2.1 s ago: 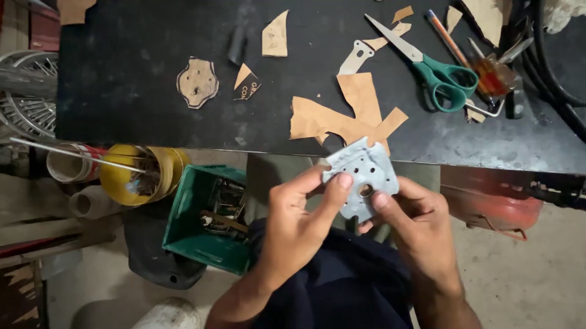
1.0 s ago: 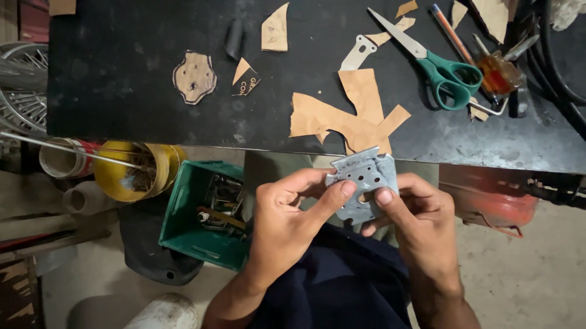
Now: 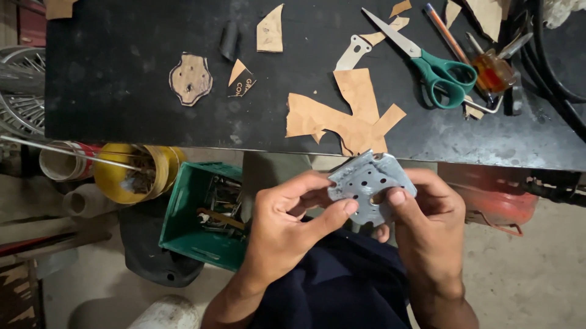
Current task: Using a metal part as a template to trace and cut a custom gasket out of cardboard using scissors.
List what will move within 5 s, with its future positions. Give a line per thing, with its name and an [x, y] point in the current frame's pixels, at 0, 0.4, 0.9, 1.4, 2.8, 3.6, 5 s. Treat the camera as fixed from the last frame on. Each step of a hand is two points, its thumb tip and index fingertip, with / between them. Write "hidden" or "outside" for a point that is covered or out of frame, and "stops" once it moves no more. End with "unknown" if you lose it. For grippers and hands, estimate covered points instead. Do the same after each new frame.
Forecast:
gray metal plate with holes: [371, 187] [366, 181] [362, 169] [358, 177] [344, 167] [349, 176] [341, 180]
left hand: [354, 206]/[353, 184] [348, 199]/[344, 184] [341, 190]/[343, 178] [340, 193]/[340, 183] [335, 181]/[341, 166] [323, 185]/[331, 200] [326, 168]/[331, 171]
right hand: [393, 190]/[387, 184] [384, 203]/[382, 193] [380, 195]/[380, 175] [376, 198]/[374, 186] [364, 186]/[382, 172] [369, 195]/[386, 179] [362, 191]/[380, 184]

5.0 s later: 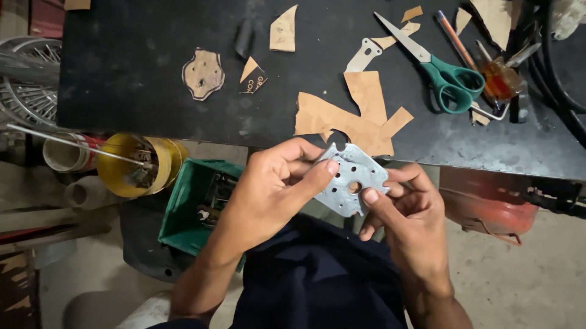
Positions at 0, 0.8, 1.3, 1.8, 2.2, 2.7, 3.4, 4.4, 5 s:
gray metal plate with holes: [348, 179] [353, 174] [355, 97] [302, 79] [309, 82] [315, 84] [318, 86] [321, 83] [314, 88]
silver Allen key: [490, 115] [490, 115] [490, 115] [490, 115] [485, 108] [435, 106] [356, 104] [338, 100] [411, 61]
left hand: [335, 165]/[340, 169] [344, 164]/[363, 161] [339, 54]/[357, 73] [287, 64]/[292, 88] [292, 62]/[304, 62] [299, 59]/[314, 70] [303, 66]/[310, 78] [303, 63]/[312, 74] [291, 57]/[310, 70]
right hand: [368, 191]/[386, 185] [377, 179]/[391, 168] [440, 78]/[440, 50] [533, 135]/[536, 127] [501, 118]/[500, 103] [486, 179]/[508, 142] [361, 116]/[363, 97] [347, 115]/[346, 97] [425, 68]/[435, 36]

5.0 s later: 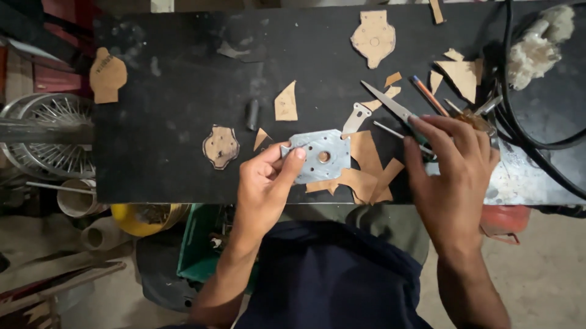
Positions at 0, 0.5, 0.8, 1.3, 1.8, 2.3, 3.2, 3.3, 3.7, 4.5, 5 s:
gray metal plate with holes: [318, 156] [327, 116] [311, 98] [302, 99] stops
cardboard gasket cutout with marked holes: hidden [238, 151] [229, 151] [246, 165] [280, 162] [317, 160] [228, 183] [221, 182] [219, 181] [338, 162] [343, 165]
silver Allen key: [396, 133] [397, 147] [399, 155] stops
large cross-shaped brown cardboard scrap: [361, 175] [361, 175] [361, 175] [361, 175] [361, 161] [359, 108] [344, 120] [362, 109] [189, 104] [183, 126] [183, 126]
stubby orange-handled screwdriver: [473, 120] [473, 120] [473, 120] [473, 120] [471, 122] [476, 128] [462, 126] [462, 126] [468, 124] [477, 121] [465, 115]
left hand: [301, 151]/[315, 153] [232, 145]/[237, 138] [211, 143]/[238, 129] [242, 152]/[249, 147] [369, 189]/[378, 195] [314, 158]/[310, 148] [223, 183]/[222, 175] [213, 181]/[213, 174] [213, 180]/[209, 172] [333, 154]/[332, 149] [345, 156]/[339, 126]
right hand: [407, 140]/[412, 119] [342, 117]/[350, 116] [323, 97]/[331, 85] [380, 149]/[380, 136] [480, 153]/[476, 147] [460, 131]/[463, 119] [355, 103]/[354, 95] [374, 82]/[368, 76] [200, 80]/[203, 51] [464, 151]/[477, 147] [473, 134]/[466, 113]

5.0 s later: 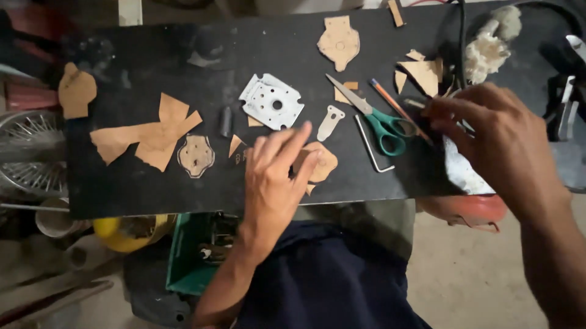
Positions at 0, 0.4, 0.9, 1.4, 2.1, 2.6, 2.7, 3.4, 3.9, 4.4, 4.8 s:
cardboard gasket cutout with marked holes: [316, 163] [310, 160] [301, 158] [299, 154] [294, 150] [287, 151] [287, 151] [323, 159] [338, 162] [323, 169] [335, 172]
stubby orange-handled screwdriver: [428, 109] [410, 124] hidden hidden hidden hidden hidden hidden [529, 104] [523, 96] [523, 96]
small pointed metal blade: [454, 98] [454, 98] [454, 98] [454, 98] [454, 98] [454, 98] [454, 98] [454, 98] [454, 98] [444, 90] [406, 127]
left hand: [317, 154]/[310, 125] [318, 189]/[318, 171] [311, 189]/[310, 172] [310, 191]/[309, 172] [301, 181]/[298, 170] [283, 183]/[288, 173] [283, 186]/[288, 170] [326, 173]/[322, 152] [350, 163]/[348, 157] [332, 166]/[328, 163] [338, 173]/[345, 160]
right hand: [437, 127]/[430, 106] [403, 158]/[409, 125] [334, 175]/[328, 163] [358, 178]/[335, 164] [365, 185]/[334, 161] [328, 170]/[337, 167] [367, 181]/[330, 170] [531, 138]/[547, 120] [530, 111]/[536, 93] [463, 110]/[447, 92] [409, 178]/[418, 158]

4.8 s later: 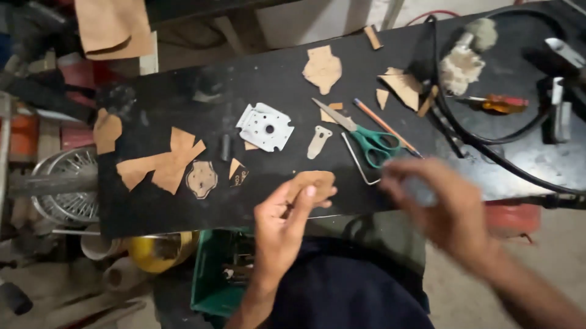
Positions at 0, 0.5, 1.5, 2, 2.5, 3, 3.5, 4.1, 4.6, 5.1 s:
cardboard gasket cutout with marked holes: [311, 187] [315, 194] [316, 194] [318, 194] [307, 196] [303, 192] [289, 193] [286, 210] [302, 224] [325, 213]
orange pen with blue cap: [387, 127] [387, 127] [387, 127] [387, 127] [387, 127] [387, 127] [387, 127] [377, 117] [436, 268] [399, 251]
small pointed metal blade: [386, 142] [328, 198] [326, 203] [321, 198] [326, 198] [419, 132] hidden hidden [422, 133] [422, 133]
left hand: [311, 188]/[322, 176] [315, 201]/[324, 187] [308, 206]/[313, 189] [309, 206]/[313, 188] [304, 201]/[315, 187] [298, 195]/[303, 187] [289, 197]/[291, 185] [281, 214]/[293, 205] [298, 231]/[305, 215] [320, 225]/[321, 210]
right hand: [383, 190]/[388, 171] [328, 205]/[331, 195] [328, 215]/[336, 202] [330, 206]/[326, 208] [336, 203]/[329, 212] [430, 140]/[431, 135] [385, 152]/[380, 144] [396, 141]/[387, 129] [388, 267]/[391, 259] [362, 242]/[369, 235]

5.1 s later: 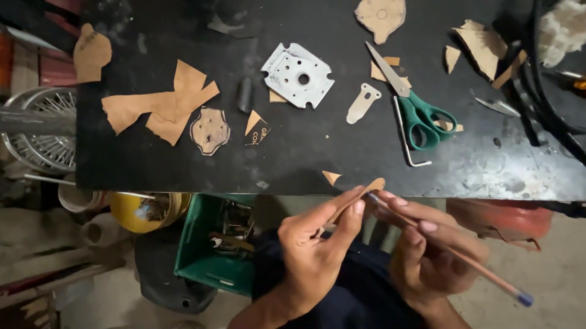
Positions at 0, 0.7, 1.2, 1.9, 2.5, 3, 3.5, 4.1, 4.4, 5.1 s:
cardboard gasket cutout with marked holes: [366, 193] [369, 196] [367, 197] [352, 189] [370, 199] [364, 193] [364, 193] [336, 192] [336, 202] [350, 205]
orange pen with blue cap: [451, 249] [445, 269] [444, 262] [414, 260] [446, 280] [444, 269] [412, 264] [407, 261] [445, 253] [378, 245]
left hand: [360, 208]/[361, 189] [356, 212]/[359, 196] [354, 213]/[356, 201] [339, 202]/[344, 183] [349, 213]/[358, 195] [343, 210]/[353, 189] [342, 208]/[355, 191] [330, 196]/[325, 184] [314, 204]/[323, 185] [339, 212]/[341, 191]
right hand: [416, 235]/[427, 228] [432, 249]/[394, 231] [389, 220]/[399, 226] [369, 215]/[373, 219] [383, 219]/[396, 227] [372, 210]/[387, 217] [364, 208]/[387, 225] [391, 244]/[389, 236] [454, 268]/[436, 227] [382, 246]/[381, 221]

